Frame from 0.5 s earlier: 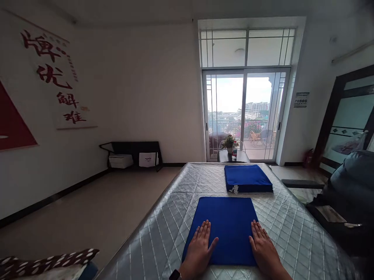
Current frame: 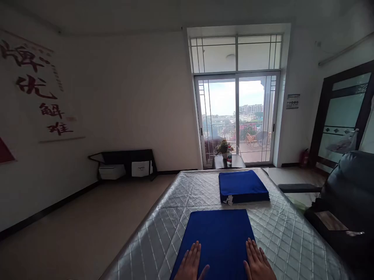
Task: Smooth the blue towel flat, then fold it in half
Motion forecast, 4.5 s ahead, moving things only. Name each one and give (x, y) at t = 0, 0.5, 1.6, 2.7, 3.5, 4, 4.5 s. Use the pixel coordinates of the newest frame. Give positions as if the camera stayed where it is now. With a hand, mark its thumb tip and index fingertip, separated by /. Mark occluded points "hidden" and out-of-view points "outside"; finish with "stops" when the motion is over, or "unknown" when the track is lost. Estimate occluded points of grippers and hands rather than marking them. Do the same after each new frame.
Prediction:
left hand: (207, 267)/(203, 244) outside/(243, 249) outside/(194, 252) outside/(185, 256) (246, 256)/(240, 230) (214, 247)/(209, 227) (196, 243)/(188, 227)

